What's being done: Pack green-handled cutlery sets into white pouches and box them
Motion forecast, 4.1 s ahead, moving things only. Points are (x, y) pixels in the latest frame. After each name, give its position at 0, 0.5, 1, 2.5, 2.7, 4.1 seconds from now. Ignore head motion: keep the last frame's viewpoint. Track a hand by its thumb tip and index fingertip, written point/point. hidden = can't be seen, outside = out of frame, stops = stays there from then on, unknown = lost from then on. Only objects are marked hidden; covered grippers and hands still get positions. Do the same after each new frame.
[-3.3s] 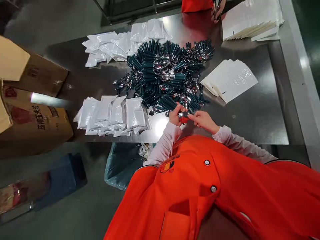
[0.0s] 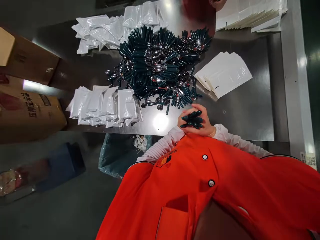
bundle of green-handled cutlery: (193, 120) (195, 117) (201, 105) (190, 117) (193, 118) (178, 105)
white bubble pouch: (232, 76) (232, 76) (232, 76) (215, 104) (216, 101) (187, 115)
right hand: (183, 130)/(192, 107) (183, 127)/(192, 100) (191, 107)/(199, 95) (194, 112)/(193, 112) (193, 113)/(193, 114) (175, 117)/(172, 114)

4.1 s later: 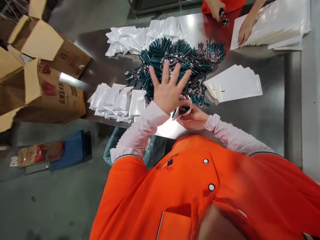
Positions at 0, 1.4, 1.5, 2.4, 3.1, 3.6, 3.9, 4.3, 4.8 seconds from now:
bundle of green-handled cutlery: (184, 109) (186, 124) (188, 120) hidden hidden hidden hidden hidden hidden
white bubble pouch: (190, 120) (196, 123) (194, 120) (187, 125) (187, 124) (187, 124) (185, 123) (145, 104) (135, 104)
left hand: (190, 100)/(193, 83) (182, 113)/(182, 114) (182, 112)/(182, 113) (191, 110)/(190, 111) (179, 114)/(180, 113) (181, 113)/(179, 106) (184, 120)/(183, 122) (143, 99)/(141, 100) unknown
right hand: (179, 120)/(177, 118) (199, 119)/(191, 117) (197, 117)/(192, 120) (190, 114)/(190, 116) (193, 116)/(192, 114) (190, 114)/(191, 110) (187, 110)/(189, 111) (181, 115)/(181, 115) (189, 120)/(191, 122)

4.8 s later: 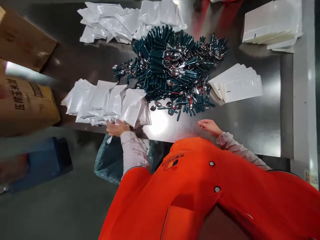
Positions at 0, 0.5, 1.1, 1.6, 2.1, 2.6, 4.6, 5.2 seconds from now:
bundle of green-handled cutlery: hidden (192, 106) (196, 105) (195, 106) (194, 115) (197, 99) (180, 123) (168, 115)
right hand: (197, 122)/(198, 124) (197, 111)/(199, 107) (189, 114)/(197, 109) (192, 116)/(197, 110) (205, 121)/(206, 120) (203, 105)/(202, 104) (196, 112)/(195, 113) (187, 109)/(185, 110)

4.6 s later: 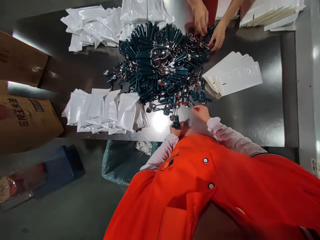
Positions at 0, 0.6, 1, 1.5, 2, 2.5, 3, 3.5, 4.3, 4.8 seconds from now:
bundle of green-handled cutlery: (176, 123) (164, 116) (164, 118) (167, 116) (170, 114) (163, 112) (166, 114) (169, 114) (170, 112) (175, 109)
left hand: (184, 122)/(179, 124) (171, 111)/(167, 117) (172, 115)/(168, 118) (173, 112)/(171, 114) (174, 108)/(174, 110) (158, 106)/(162, 106) (158, 105)/(165, 108) (162, 107)/(167, 109) (160, 102)/(165, 110) (180, 101)/(181, 106)
right hand: (192, 110)/(191, 111) (182, 107)/(180, 108) (178, 114)/(180, 114) (185, 109)/(185, 105) (178, 119)/(184, 119) (178, 119)/(176, 120) (181, 122)/(179, 122) (184, 121)/(185, 120) (183, 123)/(184, 123) (191, 106)/(190, 111)

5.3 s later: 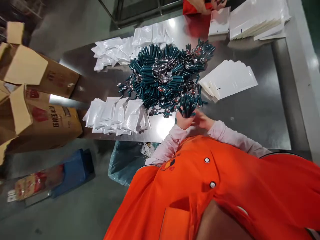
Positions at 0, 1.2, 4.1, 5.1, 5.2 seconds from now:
bundle of green-handled cutlery: (187, 108) (197, 119) hidden hidden hidden
white bubble pouch: (237, 82) (225, 100) (191, 130) (196, 127) (196, 127)
left hand: (196, 112)/(190, 110) (196, 123)/(193, 120) (194, 124)/(198, 126) (200, 115)/(198, 115) (194, 108)/(192, 110)

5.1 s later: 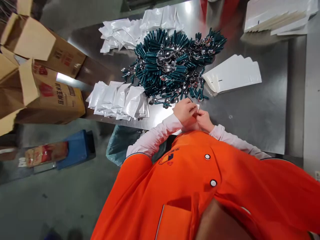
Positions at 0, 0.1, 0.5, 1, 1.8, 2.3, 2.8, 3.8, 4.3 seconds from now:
white bubble pouch: (192, 120) (192, 120) (190, 117) (191, 118) (180, 103) (130, 95) (123, 96) stops
bundle of green-handled cutlery: hidden hidden hidden hidden hidden hidden hidden (169, 103) (161, 102)
left hand: (198, 108)/(196, 108) (193, 100)/(191, 102) (171, 102)/(170, 102) (180, 108)/(183, 110) (175, 115)/(172, 109) (133, 100)/(127, 95) (128, 127)/(127, 127) (170, 105)/(170, 102) (165, 100)/(165, 102)
right hand: (191, 114)/(193, 117) (190, 113)/(193, 116) (194, 109)/(194, 110) (199, 108)/(197, 108) (194, 95)/(189, 96) (181, 116)/(181, 117) (193, 108)/(194, 109) (173, 103)/(172, 103) (178, 95)/(179, 95)

